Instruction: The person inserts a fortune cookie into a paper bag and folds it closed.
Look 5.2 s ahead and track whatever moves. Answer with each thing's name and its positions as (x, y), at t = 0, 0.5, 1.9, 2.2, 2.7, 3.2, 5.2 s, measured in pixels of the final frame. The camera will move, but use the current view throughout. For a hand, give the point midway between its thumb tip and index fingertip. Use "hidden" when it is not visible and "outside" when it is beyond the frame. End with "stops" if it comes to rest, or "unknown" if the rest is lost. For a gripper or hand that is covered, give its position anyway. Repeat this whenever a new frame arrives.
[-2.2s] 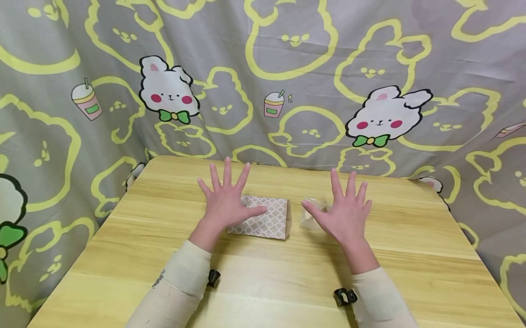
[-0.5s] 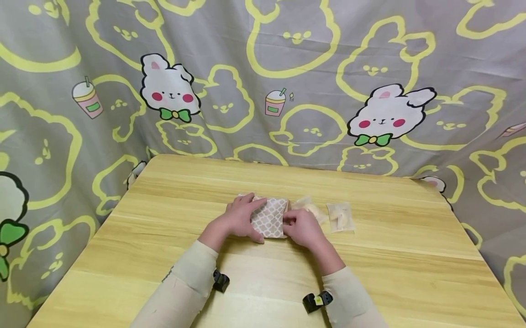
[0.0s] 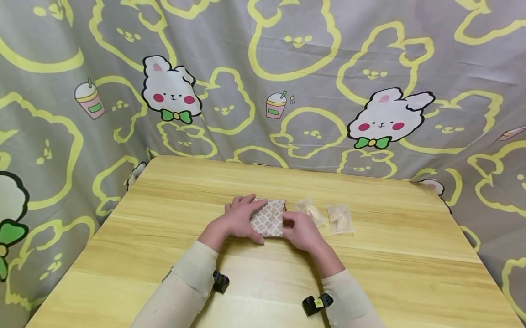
right hand: (277, 228) (274, 227) (314, 214) (317, 226) (314, 216) (314, 216) (310, 218)

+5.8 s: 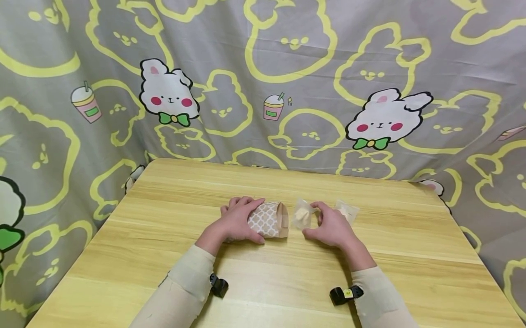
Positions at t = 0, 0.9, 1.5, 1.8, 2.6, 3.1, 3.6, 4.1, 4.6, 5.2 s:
fortune cookie in clear wrapper: (304, 215) (293, 222) (290, 221) (287, 221) (284, 220) hidden hidden hidden hidden hidden
right hand: (307, 220) (299, 227) (296, 225) (290, 223) (294, 230) (284, 230) (290, 223) (332, 215) (349, 217) (349, 219)

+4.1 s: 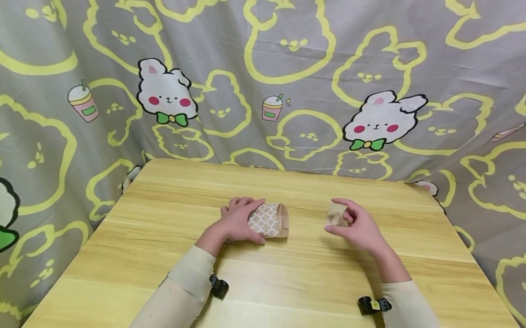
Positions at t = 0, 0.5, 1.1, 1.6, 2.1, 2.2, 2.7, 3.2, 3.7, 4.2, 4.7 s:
fortune cookie in clear wrapper: (338, 216) (338, 216) (338, 216) (339, 217) (335, 220) (334, 220) (328, 221) (308, 221) (292, 222) (284, 220) (282, 220)
right hand: (330, 215) (346, 217) (346, 219) (345, 221) (341, 224) (341, 224) (335, 224) (315, 225) (300, 225) (290, 224) (286, 222)

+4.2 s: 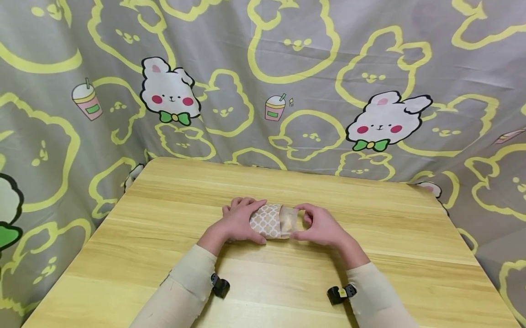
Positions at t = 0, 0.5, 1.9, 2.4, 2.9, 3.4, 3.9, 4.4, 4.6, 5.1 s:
right hand: (292, 224) (289, 222) (286, 229) (280, 229) (283, 232) (279, 232) (280, 234) (286, 234) stops

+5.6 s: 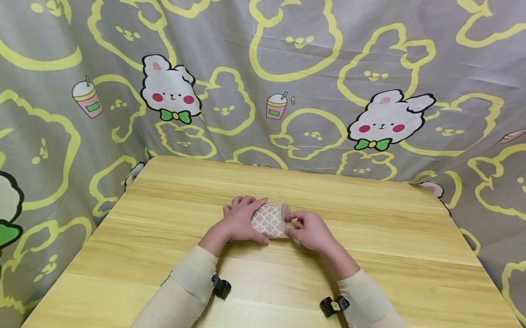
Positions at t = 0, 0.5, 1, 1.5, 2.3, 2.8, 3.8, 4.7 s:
patterned paper bag: (265, 220) (266, 221) (263, 234) (274, 232) (288, 214) (288, 218) (288, 228) (286, 228)
left hand: (269, 220) (271, 222) (268, 219) (270, 212) (278, 211) (284, 206) (286, 216) (287, 218)
right hand: (285, 228) (284, 225) (298, 217) (297, 212) (299, 208) (298, 211) (295, 216) (295, 219)

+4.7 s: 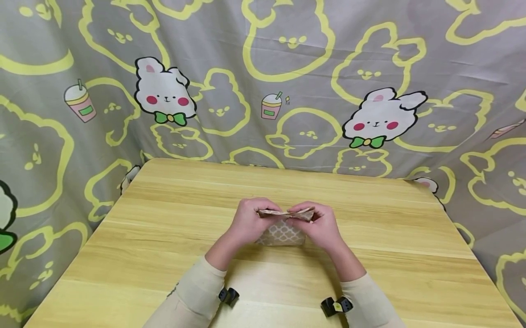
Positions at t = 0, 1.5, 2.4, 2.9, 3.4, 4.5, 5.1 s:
left hand: (284, 217) (278, 213) (281, 208) (281, 209) (284, 211) (287, 215) (268, 208)
right hand: (291, 218) (300, 213) (299, 208) (290, 208) (304, 209) (299, 218) (308, 214)

